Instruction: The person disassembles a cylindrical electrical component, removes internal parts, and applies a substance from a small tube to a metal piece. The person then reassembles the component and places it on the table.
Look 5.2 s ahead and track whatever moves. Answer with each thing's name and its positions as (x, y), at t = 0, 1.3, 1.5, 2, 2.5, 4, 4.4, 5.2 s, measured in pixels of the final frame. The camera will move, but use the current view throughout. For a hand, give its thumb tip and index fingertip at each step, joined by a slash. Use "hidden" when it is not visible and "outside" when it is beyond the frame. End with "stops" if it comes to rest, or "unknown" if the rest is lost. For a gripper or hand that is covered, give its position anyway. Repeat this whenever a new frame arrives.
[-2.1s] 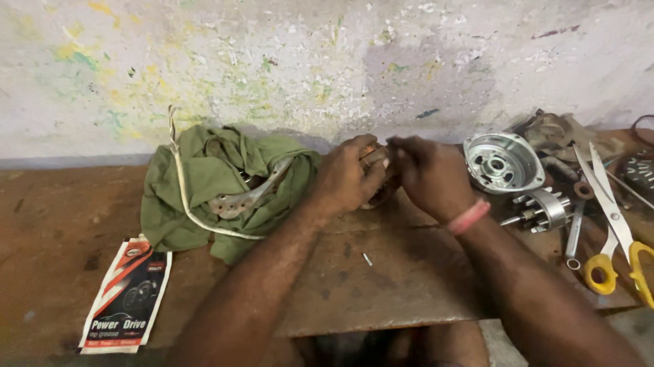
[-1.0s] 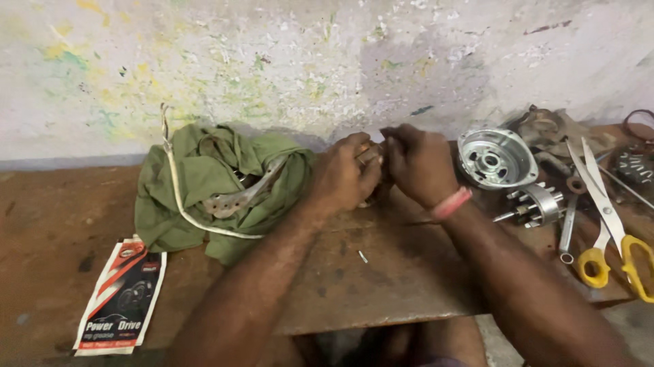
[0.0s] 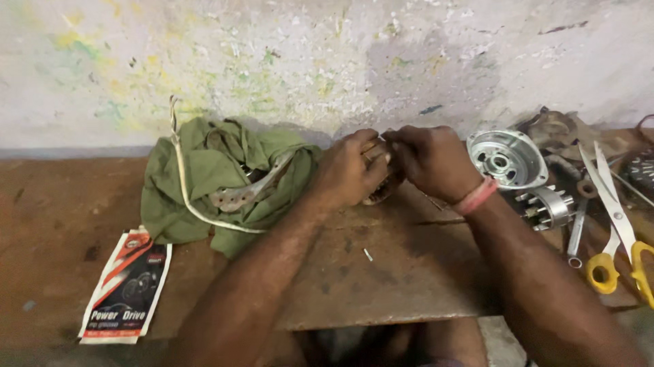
motor stator with copper windings and white lead: (383, 173) (389, 171) (387, 174) (390, 172) (389, 172) (385, 174) (388, 160) (394, 155)
small piece of brown sandpaper: (389, 139) (400, 143) (393, 141) (399, 147) (395, 138) (410, 133) (401, 152) (392, 158)
left hand: (390, 161)/(380, 137) (390, 160)/(380, 134) (389, 163)/(379, 139) (390, 162)/(379, 136) (391, 159)/(380, 135) (380, 143)/(389, 131) (381, 139)/(378, 119) (381, 131)/(386, 113)
right hand: (403, 151)/(395, 141) (401, 153)/(395, 144) (402, 153)/(394, 144) (398, 154)/(392, 143) (408, 149)/(399, 143) (424, 143)/(416, 128) (401, 162)/(402, 158) (388, 168)/(381, 152)

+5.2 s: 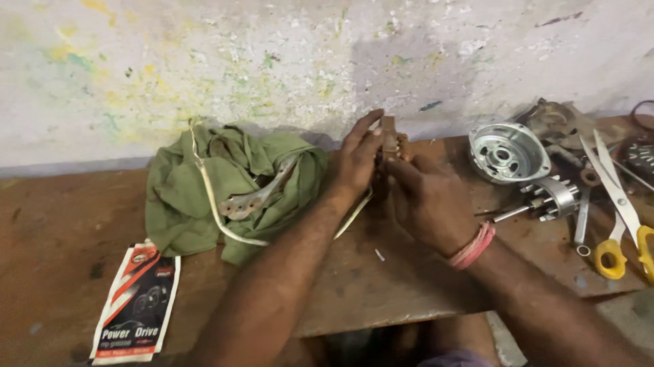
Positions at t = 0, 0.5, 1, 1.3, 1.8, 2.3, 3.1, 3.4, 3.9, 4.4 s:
motor stator with copper windings and white lead: (389, 155) (377, 157) (380, 161) (375, 161) (371, 164) (373, 166) (371, 163) (384, 161) (391, 163) (386, 159)
small piece of brown sandpaper: (390, 158) hidden hidden hidden hidden hidden hidden (377, 121) (435, 192) (435, 192)
left hand: (376, 132)/(379, 113) (367, 127)/(375, 114) (360, 124)/(374, 116) (360, 127)/(369, 116) (357, 129)/(366, 119) (355, 128)/(367, 119) (356, 131)/(366, 122) (366, 131)/(370, 123) (368, 131)/(364, 129) (364, 128)/(360, 133)
right hand: (387, 169)/(379, 152) (380, 143)/(374, 136) (374, 119)/(378, 122) (374, 144)/(375, 140) (368, 123)/(369, 124) (365, 126)/(369, 128) (367, 134)/(367, 130) (382, 128)/(380, 120) (426, 160)/(427, 158) (503, 87)/(504, 85)

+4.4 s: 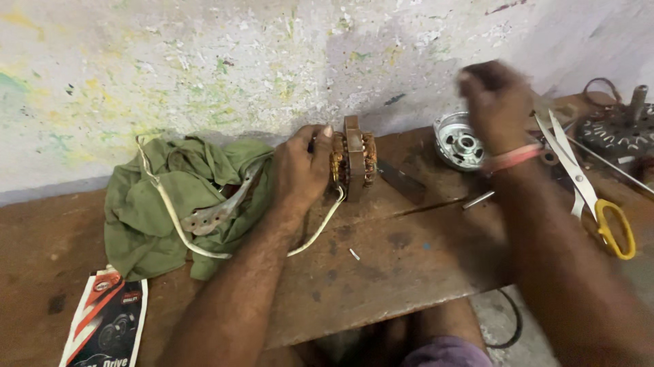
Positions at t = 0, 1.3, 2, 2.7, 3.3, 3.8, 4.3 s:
metal hammer: hidden (557, 135) (592, 142) (638, 67) (528, 305) hidden hidden
left hand: (329, 129)/(327, 133) (329, 126)/(327, 140) (329, 125)/(324, 144) (328, 125)/(323, 135) (329, 130)/(327, 131) (337, 137)/(330, 132) (338, 139)/(330, 131)
right hand: (464, 77)/(465, 75) (570, 147)/(578, 154) (589, 153)/(599, 157) (557, 175)/(568, 176) (509, 316)/(508, 318) unknown

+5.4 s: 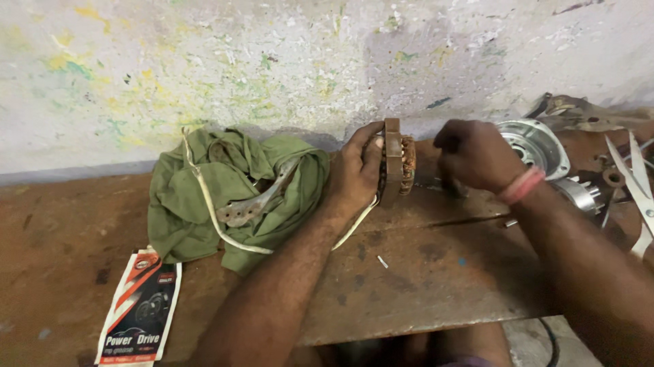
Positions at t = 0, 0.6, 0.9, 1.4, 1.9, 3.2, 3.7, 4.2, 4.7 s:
small piece of brown sandpaper: (453, 183) (451, 148) (449, 128) (395, 159) (396, 138) (385, 131) (390, 155) (395, 143) (386, 130)
left hand: (377, 140)/(379, 123) (377, 139)/(378, 122) (368, 132)/(364, 145) (374, 133)/(380, 148) (375, 134)/(376, 149) (372, 129)/(374, 143) (373, 128)/(378, 144) (372, 135)/(376, 150) (368, 134)/(370, 150)
right hand: (438, 158)/(437, 145) (438, 169)/(453, 163) (455, 133)/(450, 124) (403, 173)/(393, 159) (405, 149)/(392, 137) (393, 144)/(387, 136) (406, 160)/(387, 139) (402, 151)/(386, 134) (393, 145)/(391, 139)

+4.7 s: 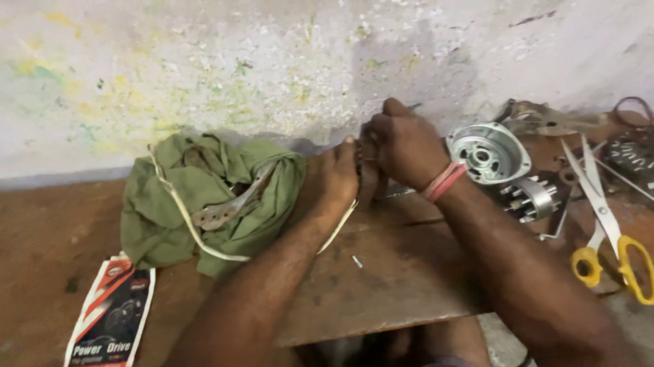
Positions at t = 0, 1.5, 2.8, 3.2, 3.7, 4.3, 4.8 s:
small piece of brown sandpaper: (367, 133) (368, 139) (370, 141) (383, 136) (415, 114) (375, 142) (378, 143)
left hand: (352, 137)/(355, 153) (353, 139)/(352, 152) (358, 134)/(370, 144) (363, 139)/(371, 152) (366, 137)/(366, 157) (364, 146)/(358, 152) (363, 145)/(356, 152)
right hand: (374, 148)/(372, 141) (374, 149)/(368, 143) (379, 146)/(364, 139) (386, 134)/(383, 131) (418, 114)/(412, 112) (382, 140)/(381, 135) (377, 144)/(380, 140)

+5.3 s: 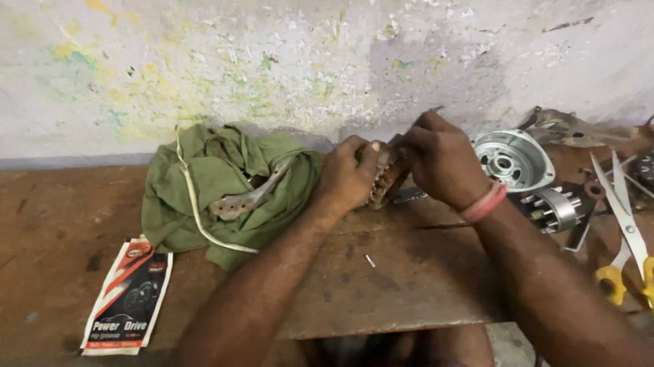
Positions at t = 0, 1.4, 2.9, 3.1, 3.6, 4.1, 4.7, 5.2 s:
motor stator with copper windings and white lead: (386, 175) (388, 181) (389, 179) (387, 180) (390, 178) (387, 179) (401, 164) (398, 164)
small piece of brown sandpaper: (398, 143) (398, 148) (399, 148) (398, 144) (404, 137) (454, 112) (434, 124) hidden
left hand: (376, 146)/(369, 151) (380, 148)/(373, 151) (379, 148)/(373, 153) (378, 150)/(372, 152) (386, 151)/(378, 153) (383, 151)/(379, 153) (391, 157)/(383, 172) (394, 155)/(384, 167)
right hand: (394, 145)/(387, 141) (397, 147)/(397, 144) (400, 143)/(403, 141) (402, 144)/(401, 140) (408, 133)/(408, 130) (457, 108)/(449, 109) (441, 123)/(438, 119) (429, 141)/(433, 100)

